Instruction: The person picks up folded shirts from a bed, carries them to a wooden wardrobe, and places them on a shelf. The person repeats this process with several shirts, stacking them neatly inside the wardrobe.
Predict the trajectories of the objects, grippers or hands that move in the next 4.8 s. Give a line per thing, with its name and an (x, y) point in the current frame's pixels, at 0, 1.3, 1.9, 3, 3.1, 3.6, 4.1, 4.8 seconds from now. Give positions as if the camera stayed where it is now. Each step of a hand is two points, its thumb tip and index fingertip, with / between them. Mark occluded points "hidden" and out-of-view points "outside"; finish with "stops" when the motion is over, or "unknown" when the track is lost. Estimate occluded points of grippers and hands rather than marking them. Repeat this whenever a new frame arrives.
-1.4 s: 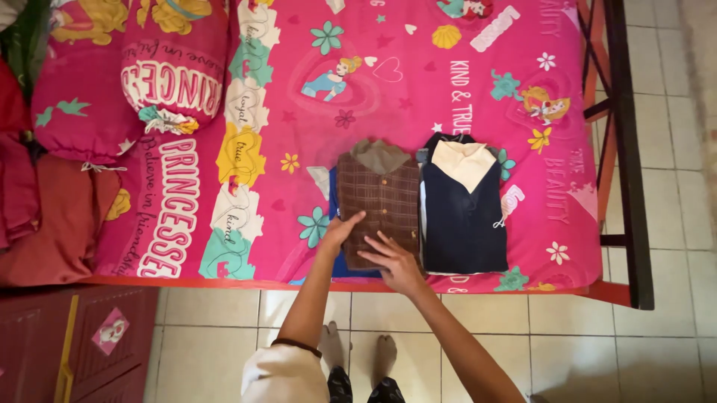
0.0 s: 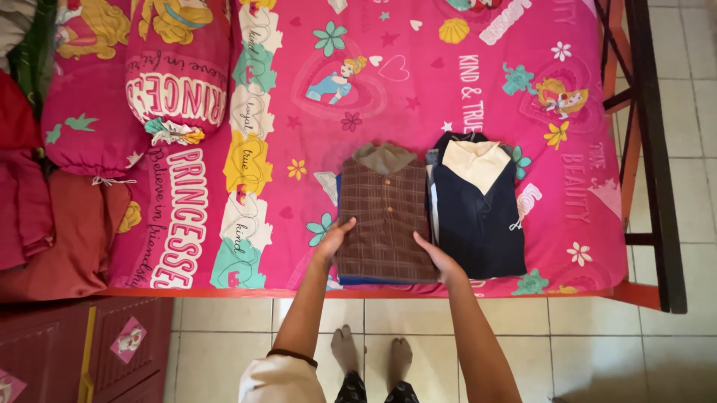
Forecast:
folded brown plaid shirt: (385, 215) (366, 278) outside outside outside outside outside outside
left hand: (354, 217)/(356, 212) (316, 281)/(319, 253) outside outside outside outside outside outside
right hand: (417, 232)/(412, 239) (417, 291)/(433, 224) outside/(414, 343) outside outside outside outside outside

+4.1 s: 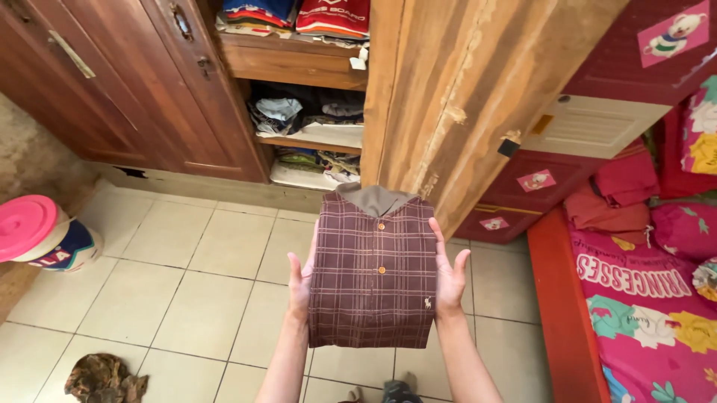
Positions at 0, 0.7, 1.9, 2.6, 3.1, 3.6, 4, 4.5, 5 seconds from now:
folded brown plaid shirt: (373, 269) (345, 179) (273, 82) (286, 40) (300, 27) (311, 12) outside outside outside
left hand: (288, 252)/(324, 228) (285, 184)/(306, 166) (234, 82)/(266, 87) (269, 54)/(279, 45) (278, 31)/(288, 21) (285, 3)/outside outside outside outside
right hand: (471, 248)/(429, 219) (411, 173)/(403, 149) (317, 104)/(338, 70) (324, 57)/(344, 21) (336, 32)/outside (341, 6)/outside outside outside outside

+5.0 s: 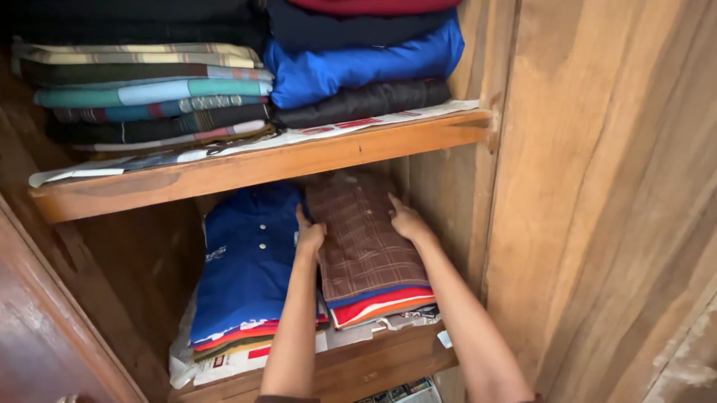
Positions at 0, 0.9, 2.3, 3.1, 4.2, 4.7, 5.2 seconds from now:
left hand: (323, 229)/(299, 205) (344, 292)/(334, 272) outside/(396, 387) outside outside unknown
right hand: (389, 212)/(390, 192) (396, 273)/(403, 239) (654, 397)/(574, 364) outside unknown

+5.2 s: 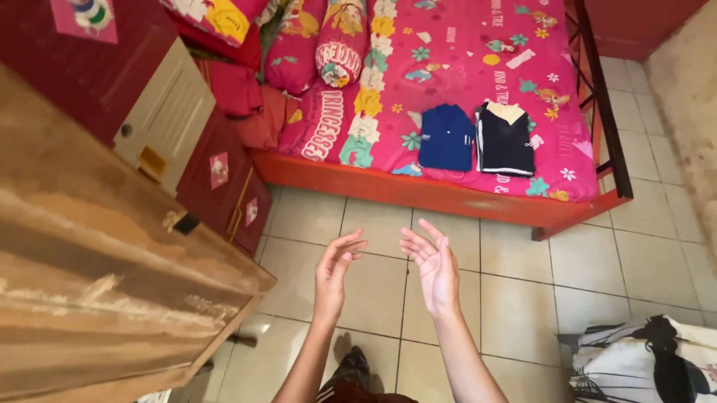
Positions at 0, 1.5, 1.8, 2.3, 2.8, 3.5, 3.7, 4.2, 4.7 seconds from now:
folded blue polo shirt: (446, 139) (446, 139) (446, 139) (446, 139) (446, 139) (446, 139) (429, 124) (429, 124) (424, 114)
left hand: (349, 251)/(357, 235) (434, 124)/(441, 125) (434, 110)/(439, 117) (423, 85)/(434, 93) (424, 78)/(428, 82) (415, 120)/(408, 119) (414, 124)/(405, 128) (413, 107)/(414, 113) (412, 90)/(426, 90)
right hand: (447, 236)/(420, 220) (516, 122)/(490, 117) (509, 111)/(488, 111) (494, 85)/(480, 88) (474, 84)/(472, 83) (437, 112)/(435, 106) (429, 121)/(426, 110) (438, 104)/(436, 96) (443, 81)/(434, 70)

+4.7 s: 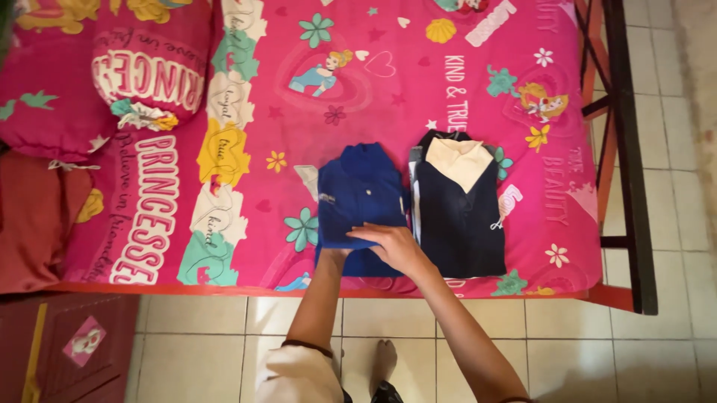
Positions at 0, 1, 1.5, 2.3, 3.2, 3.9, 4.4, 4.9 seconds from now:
folded blue polo shirt: (362, 205) (368, 205) (373, 195) (368, 199) (370, 213) (366, 206) (360, 205) (352, 225)
left hand: (328, 203)/(355, 192) (334, 215)/(326, 208) (327, 221)/(341, 241) (332, 242)/(336, 219) (340, 175)/(343, 181) (342, 178)/(334, 180) (332, 202)/(330, 185) (291, 257)/(297, 236)
right hand: (371, 246)/(352, 231) (364, 269)/(346, 252) (367, 241)/(364, 230) (393, 244)/(391, 233) (399, 183)/(402, 182) (408, 179)/(394, 187) (395, 199)/(403, 180) (396, 252)/(405, 208)

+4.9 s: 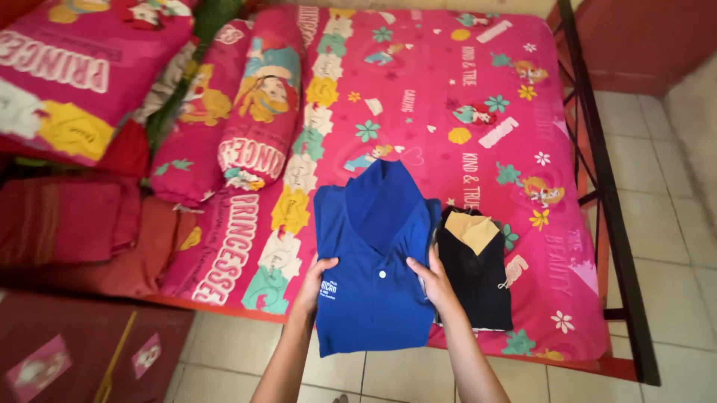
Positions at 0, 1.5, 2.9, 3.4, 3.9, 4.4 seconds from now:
folded blue polo shirt: (374, 263) outside outside outside outside hidden
left hand: (334, 261)/(337, 250) outside unknown
right hand: (410, 260)/(417, 232) outside outside outside outside unknown

